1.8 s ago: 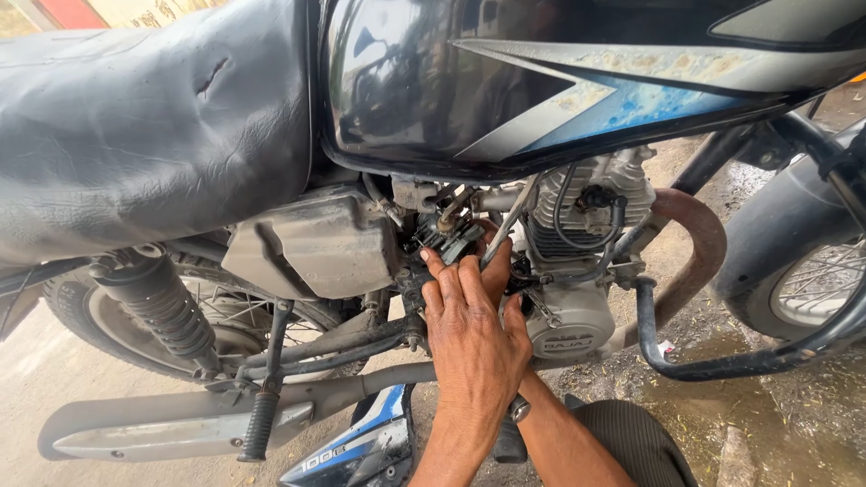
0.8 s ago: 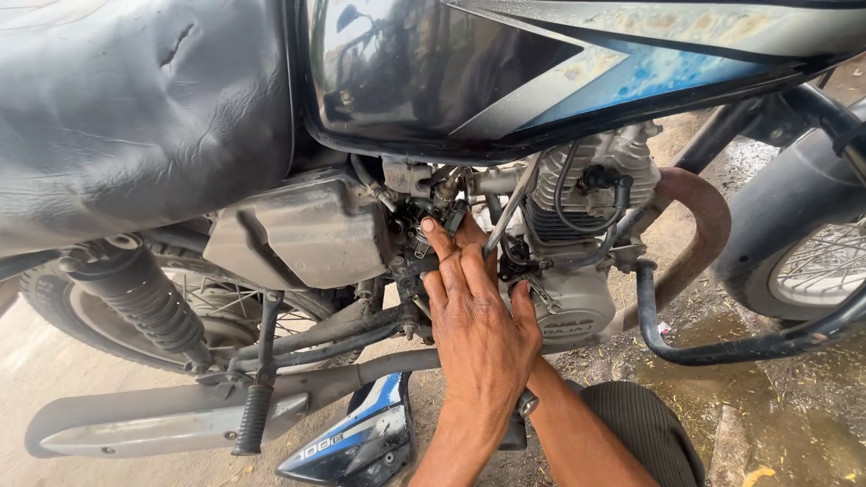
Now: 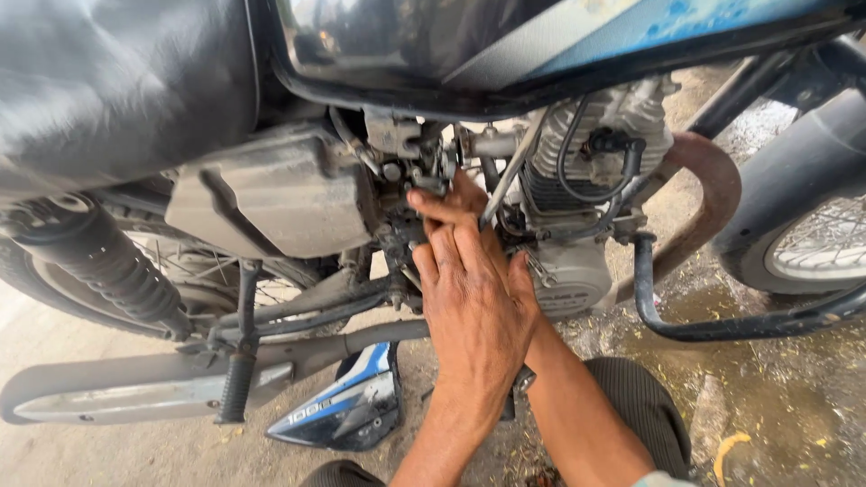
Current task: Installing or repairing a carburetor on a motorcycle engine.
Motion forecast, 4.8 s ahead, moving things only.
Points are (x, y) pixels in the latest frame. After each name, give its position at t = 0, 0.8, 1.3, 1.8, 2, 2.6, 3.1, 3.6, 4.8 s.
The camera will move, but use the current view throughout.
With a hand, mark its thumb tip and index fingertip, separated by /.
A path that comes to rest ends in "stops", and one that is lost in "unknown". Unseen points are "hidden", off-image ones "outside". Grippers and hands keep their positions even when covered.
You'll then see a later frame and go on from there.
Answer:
black carburetor flange spacer: hidden hidden hidden hidden (457, 234) (476, 237) (482, 237) (475, 210) (441, 179)
left hand: (522, 265)/(462, 213) (512, 258)/(449, 209) (502, 252)/(444, 213) (441, 241)/(406, 199) (461, 254)/(455, 241) (479, 236)/(463, 243) (449, 227)/(469, 257) (454, 207)/(469, 210) (429, 196)/(438, 191)
right hand: (523, 284)/(506, 278) (460, 229)/(452, 225) (404, 205)/(403, 204) (426, 203)/(429, 194) (520, 186)/(509, 170) (538, 218)/(537, 205) (501, 253)/(495, 232) (493, 226)/(495, 207) (444, 203)/(448, 188)

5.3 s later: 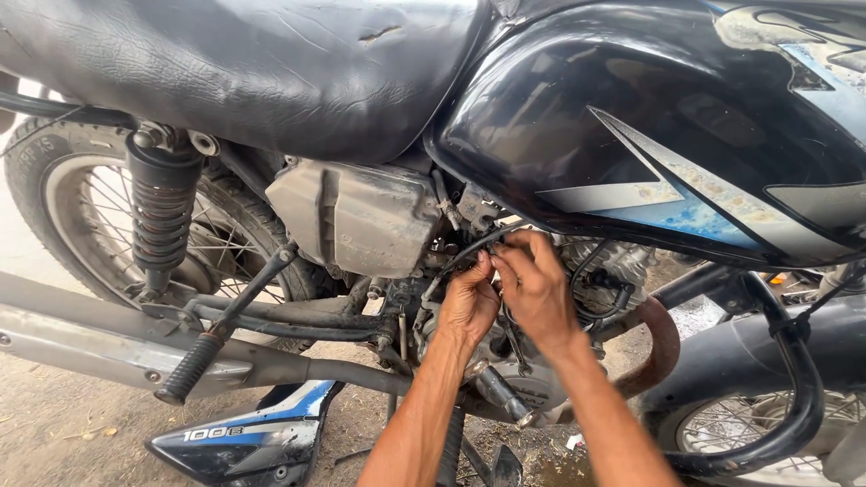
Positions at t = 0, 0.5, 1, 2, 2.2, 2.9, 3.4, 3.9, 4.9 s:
small steel mounting bolt: hidden hidden hidden hidden hidden (498, 273) (499, 253) (501, 249) (511, 250)
left hand: (482, 255)/(484, 251) (485, 248)/(488, 248) (496, 254)/(490, 250) (494, 251)/(484, 249) (494, 252)/(489, 249) (493, 253)/(496, 260) (495, 253)/(493, 259) (495, 253)/(492, 256) (497, 250)/(502, 256)
right hand: (494, 260)/(497, 249) (503, 256)/(502, 241) (543, 301)/(524, 292) (532, 305)/(525, 316) (543, 305)/(528, 307) (526, 266)/(516, 264) (522, 256)/(514, 259) (520, 256)/(514, 256) (527, 255)/(523, 255)

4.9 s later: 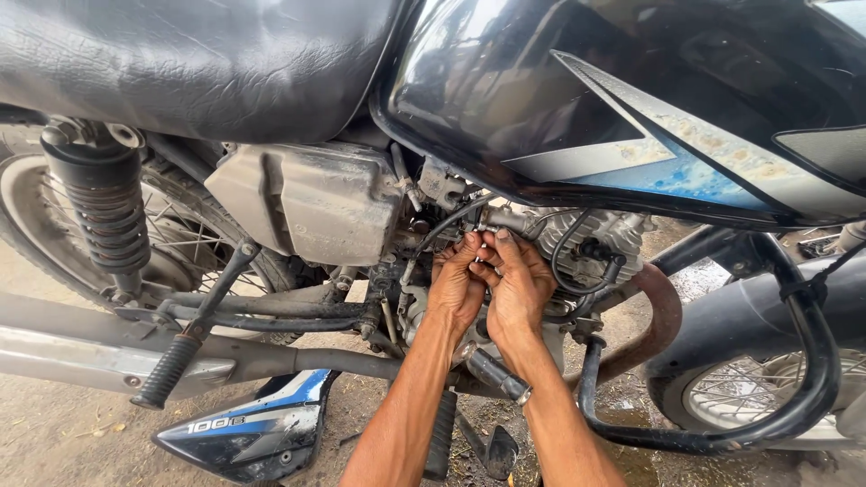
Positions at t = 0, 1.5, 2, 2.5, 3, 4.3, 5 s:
black carburetor flange spacer: (474, 222) (478, 224) (475, 228) (465, 222) (463, 224) (464, 233) (450, 241)
left hand: (472, 232)/(477, 238) (472, 238)/(481, 245) (448, 243)/(471, 230) (447, 235)/(456, 234) (446, 232)/(454, 235) (448, 231)/(464, 233) (462, 283)/(458, 273)
right hand: (502, 236)/(499, 236) (506, 244)/(511, 235) (498, 240)/(510, 213) (473, 239)/(483, 200) (484, 241)/(479, 233) (486, 229)/(473, 249) (533, 319)/(531, 312)

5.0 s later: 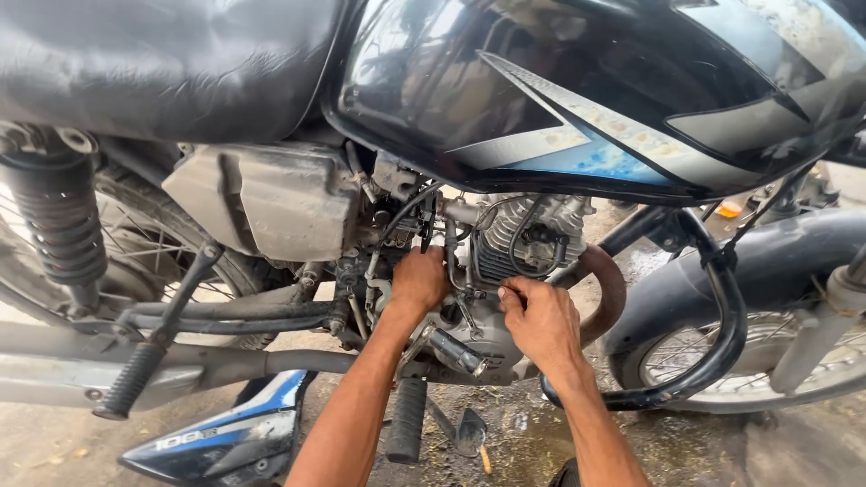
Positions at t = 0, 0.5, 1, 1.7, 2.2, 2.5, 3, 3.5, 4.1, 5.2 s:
black carburetor flange spacer: (426, 231) (469, 281) (441, 237) (452, 216) (448, 214) (447, 218) (444, 213) (443, 219) (443, 221) (442, 257)
small steel mounting bolt: hidden hidden hidden (457, 229) (469, 238) (467, 242) (464, 269) (459, 213) (456, 213) hidden
left hand: (440, 269)/(435, 261) (468, 290)/(475, 276) (446, 252)/(444, 250) (424, 235)/(440, 242) (418, 237)/(449, 237) (419, 235)/(445, 245) (425, 225)/(449, 231) (426, 233)/(449, 236) (428, 242)/(436, 242) (429, 266)/(426, 260)
right hand: (504, 294)/(502, 287) (477, 294)/(471, 286) (490, 279)/(490, 269) (454, 240)/(458, 222) (473, 224)/(472, 231) (470, 228)/(472, 233) (473, 254)/(458, 255) (460, 214)/(454, 231) (461, 217)/(458, 222) (475, 256)/(475, 260)

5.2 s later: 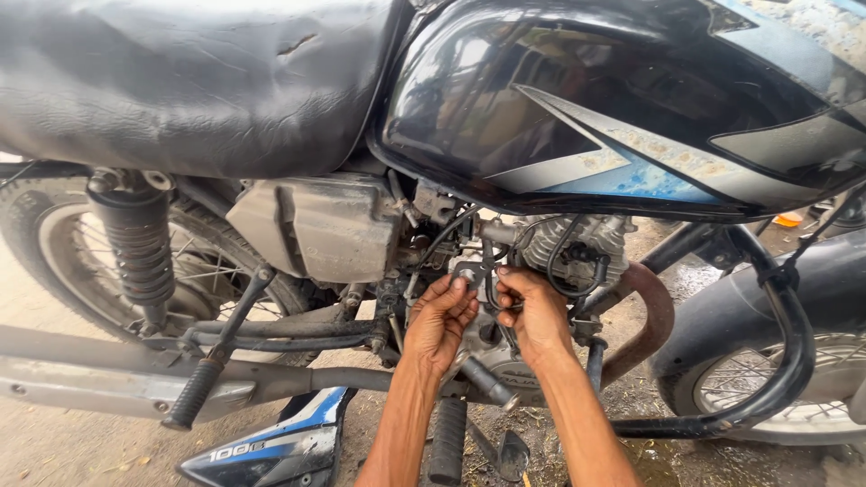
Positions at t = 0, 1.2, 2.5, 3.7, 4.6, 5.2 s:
black carburetor flange spacer: (470, 275) (476, 284) (461, 288) (473, 251) (469, 235) (480, 234)
left hand: (456, 283)/(453, 277) (459, 291)/(458, 288) (456, 295)/(461, 300) (477, 272)/(470, 263) (444, 249)/(452, 251) (472, 257)/(474, 252)
right hand: (503, 274)/(502, 278) (489, 275)/(491, 291) (475, 287)/(478, 278) (495, 286)/(491, 272) (469, 259)/(477, 251) (485, 246)/(492, 242)

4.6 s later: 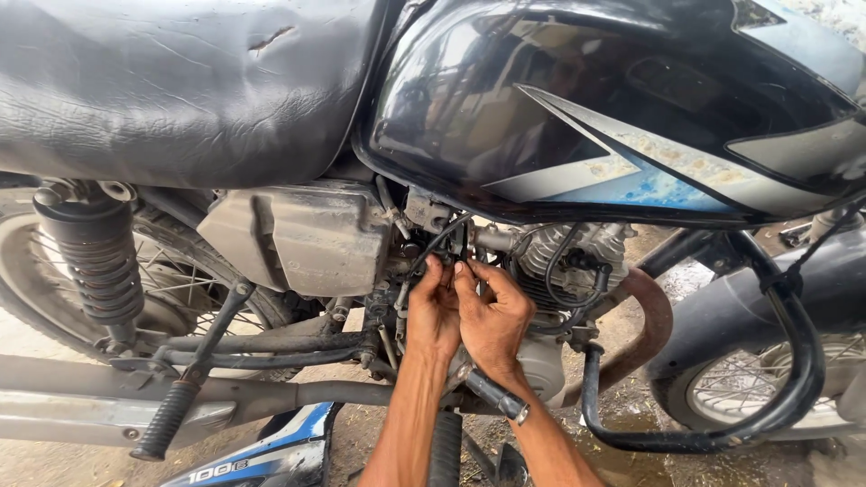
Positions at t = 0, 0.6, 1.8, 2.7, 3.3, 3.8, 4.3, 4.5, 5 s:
left hand: (433, 260)/(442, 261) (463, 267)/(464, 262) (460, 259)/(461, 258) (443, 245)/(464, 248) (441, 245)/(450, 247) (446, 247)/(447, 248) (450, 245)/(459, 243) stops
right hand: (460, 270)/(468, 262) (476, 256)/(483, 251) (487, 247)/(480, 256) (483, 241)/(477, 248) (483, 322)/(473, 299) (520, 379)/(524, 367) (536, 239)/(527, 211) (518, 230)/(511, 210) (484, 228)/(481, 202)

